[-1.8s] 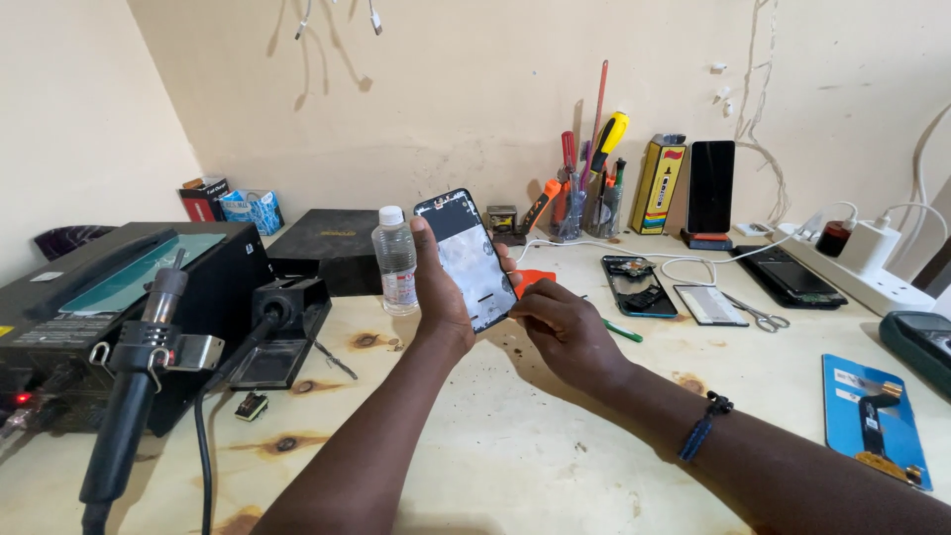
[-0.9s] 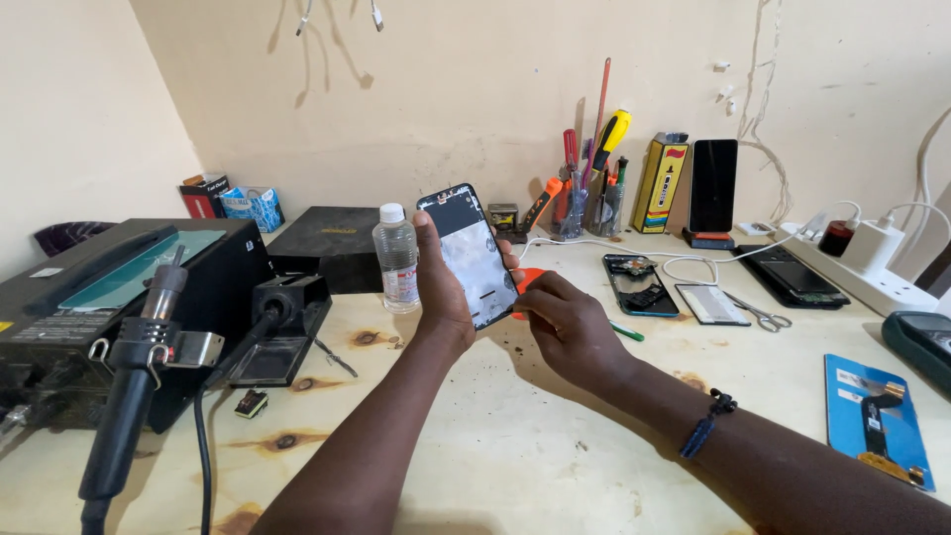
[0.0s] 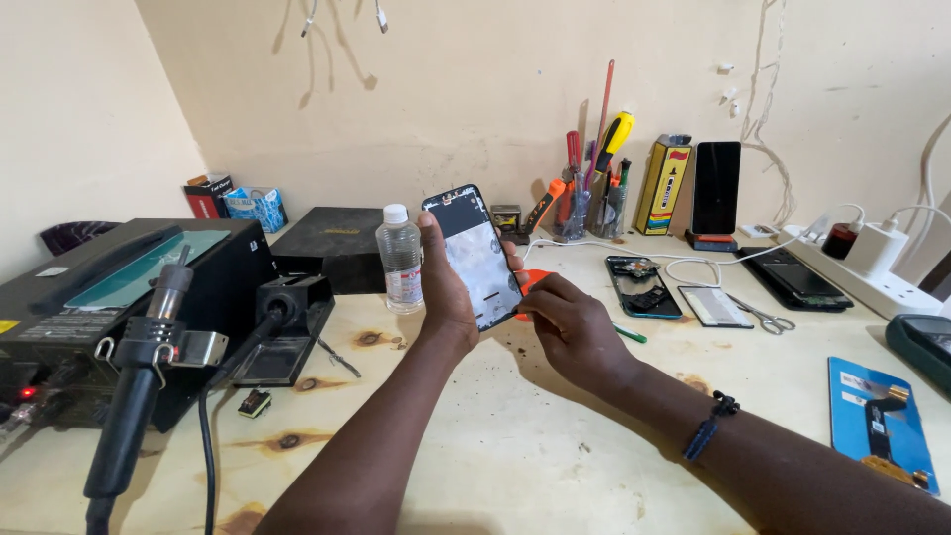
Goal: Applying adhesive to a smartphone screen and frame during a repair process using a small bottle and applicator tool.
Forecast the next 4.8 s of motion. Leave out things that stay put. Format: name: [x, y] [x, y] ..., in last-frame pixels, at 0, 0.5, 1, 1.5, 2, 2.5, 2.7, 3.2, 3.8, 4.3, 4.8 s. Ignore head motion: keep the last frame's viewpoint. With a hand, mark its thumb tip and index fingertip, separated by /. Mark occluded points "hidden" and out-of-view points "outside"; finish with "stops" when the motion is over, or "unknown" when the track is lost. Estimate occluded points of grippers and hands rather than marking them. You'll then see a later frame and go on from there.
right hand: [535, 308]/[517, 311] [530, 310]/[514, 309] [535, 310]/[514, 310] [533, 314]/[510, 312] [531, 308]/[508, 311] [535, 302]/[522, 299] [534, 293]/[527, 287] [546, 294]/[535, 288] [529, 296]/[526, 295] [531, 302]/[518, 294] [521, 323]/[501, 320]

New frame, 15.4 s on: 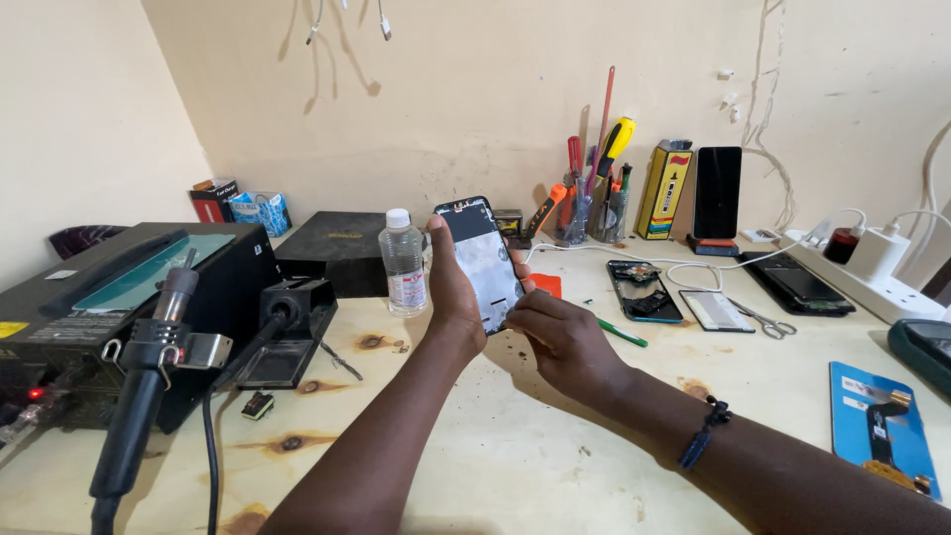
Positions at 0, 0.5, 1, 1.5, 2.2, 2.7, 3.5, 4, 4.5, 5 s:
smartphone frame with grey inner plate: [483, 265] [484, 265] [482, 265] [489, 262] [516, 272] [487, 255] [469, 262] [487, 276] [502, 286] [519, 300]
left hand: [437, 218]/[511, 239] [435, 218]/[511, 240] [434, 216]/[507, 235] [439, 211]/[525, 234] [477, 216]/[558, 253] [462, 200]/[518, 224] [456, 201]/[481, 234] [479, 213]/[507, 251] [474, 226]/[517, 258] [494, 245]/[536, 265]
right hand: [518, 321]/[504, 327] [519, 323]/[501, 327] [528, 307]/[519, 304] [556, 291]/[554, 281] [565, 314]/[564, 313] [563, 282]/[571, 273] [567, 312]/[555, 315] [566, 300]/[561, 294] [585, 282]/[597, 310] [625, 304]/[597, 313]

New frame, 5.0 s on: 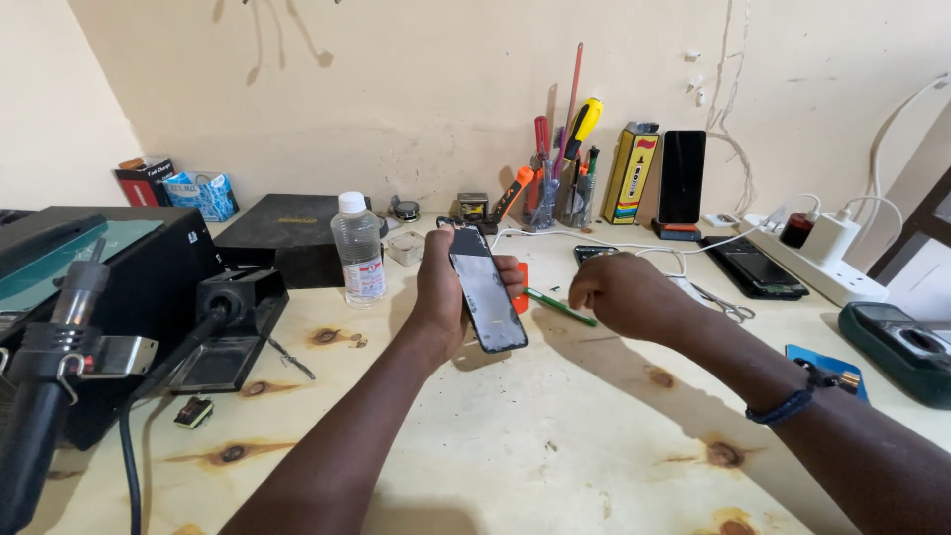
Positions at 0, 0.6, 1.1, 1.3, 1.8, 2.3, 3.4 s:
smartphone frame with grey inner plate: [483, 287] [548, 283] [552, 336] [554, 345] [571, 361] stops
thin small pick tool: hidden hidden [418, 323] [419, 325] hidden hidden [475, 303]
left hand: [456, 229]/[501, 250] [462, 226]/[467, 216] [407, 316]/[405, 320] [409, 319]/[415, 322] [431, 320]/[423, 326] [492, 310]/[480, 320] [492, 279]/[496, 292]
right hand: [591, 290]/[564, 299] [558, 331]/[567, 280] [548, 378]/[589, 338] [548, 379]/[585, 341] [545, 315]/[540, 305] [499, 317]/[493, 301] [512, 309]/[506, 296]

